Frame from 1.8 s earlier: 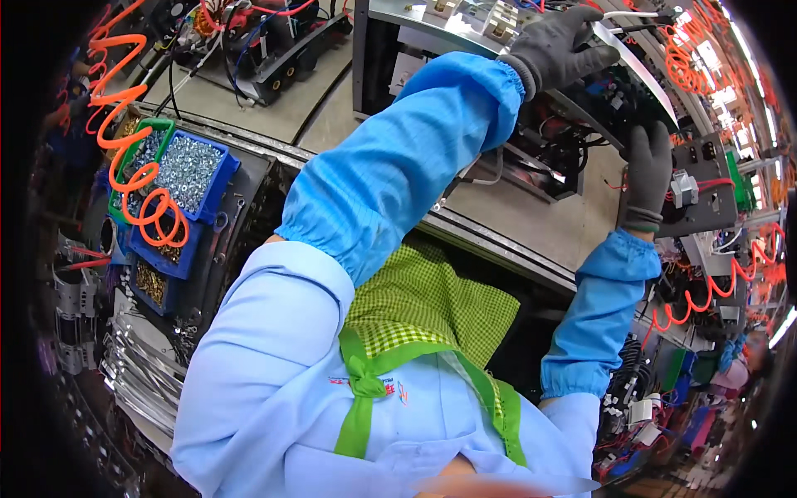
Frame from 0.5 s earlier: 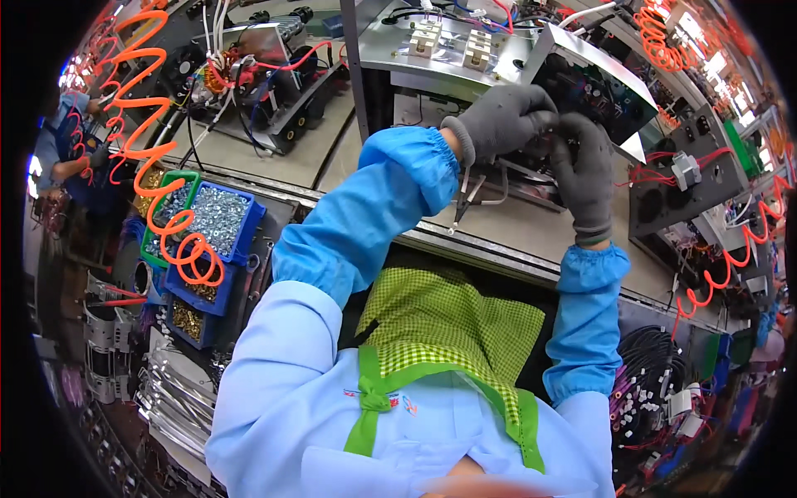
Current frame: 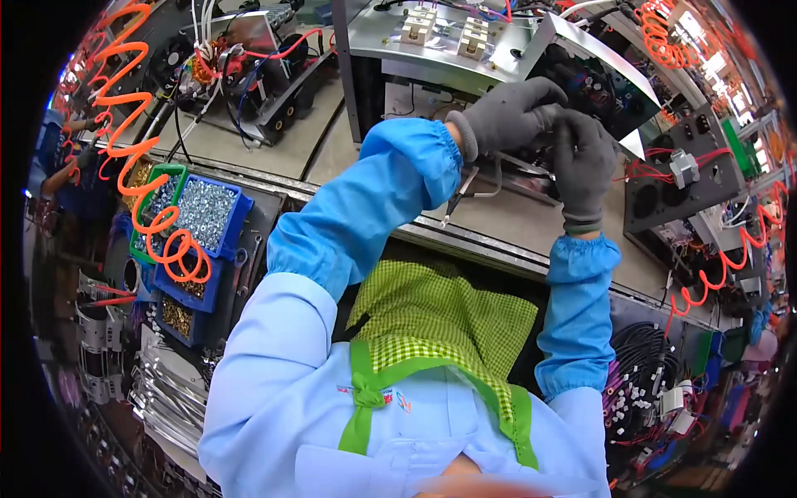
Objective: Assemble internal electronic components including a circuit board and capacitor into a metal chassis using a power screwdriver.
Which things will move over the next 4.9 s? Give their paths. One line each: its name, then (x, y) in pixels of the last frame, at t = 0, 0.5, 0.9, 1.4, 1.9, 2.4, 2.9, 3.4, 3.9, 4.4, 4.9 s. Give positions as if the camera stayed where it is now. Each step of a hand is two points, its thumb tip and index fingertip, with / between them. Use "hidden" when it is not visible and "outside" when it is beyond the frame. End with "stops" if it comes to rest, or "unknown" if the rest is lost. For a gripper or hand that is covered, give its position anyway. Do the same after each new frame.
left hand: (558, 107)/(557, 96) (544, 93)/(545, 80) (539, 16)/(525, 2) (551, 25)/(548, 23) (552, 26)/(549, 25) (553, 19)/(553, 20) (518, 250)/(528, 238) (519, 245)/(522, 238) stops
right hand: (559, 126)/(561, 116) (551, 108)/(558, 107) (552, 92)/(573, 91) (554, 94)/(574, 93) (553, 90)/(572, 85) (555, 86)/(569, 82) (547, 232)/(556, 222) (539, 282)/(555, 238) (537, 284)/(555, 240) unknown

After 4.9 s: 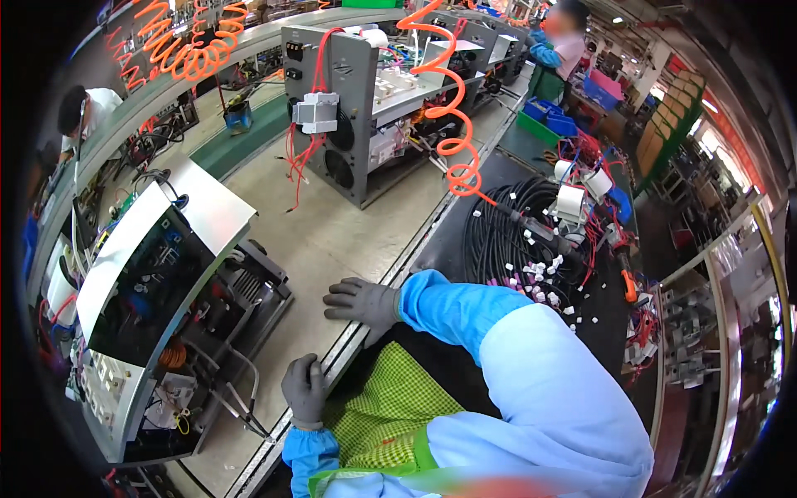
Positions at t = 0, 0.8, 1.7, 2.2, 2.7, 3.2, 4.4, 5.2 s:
left hand: (315, 367)/(314, 360) (316, 366)/(314, 361) (291, 407)/(277, 398) (290, 407)/(278, 399) (293, 410)/(280, 401) (289, 405)/(278, 398) (372, 394)/(374, 390) (366, 403)/(365, 401)

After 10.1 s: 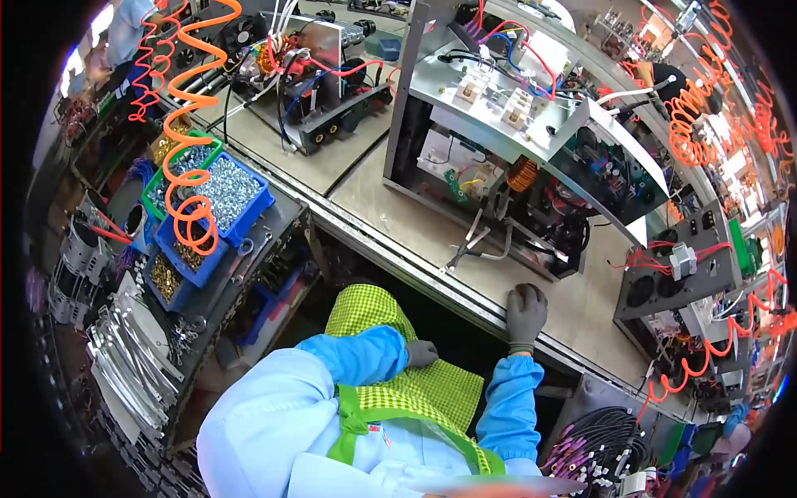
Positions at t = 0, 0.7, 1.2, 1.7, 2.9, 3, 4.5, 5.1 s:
right hand: (515, 293)/(522, 288) (515, 296)/(521, 290) (503, 292)/(512, 286) (501, 338)/(520, 301) stops

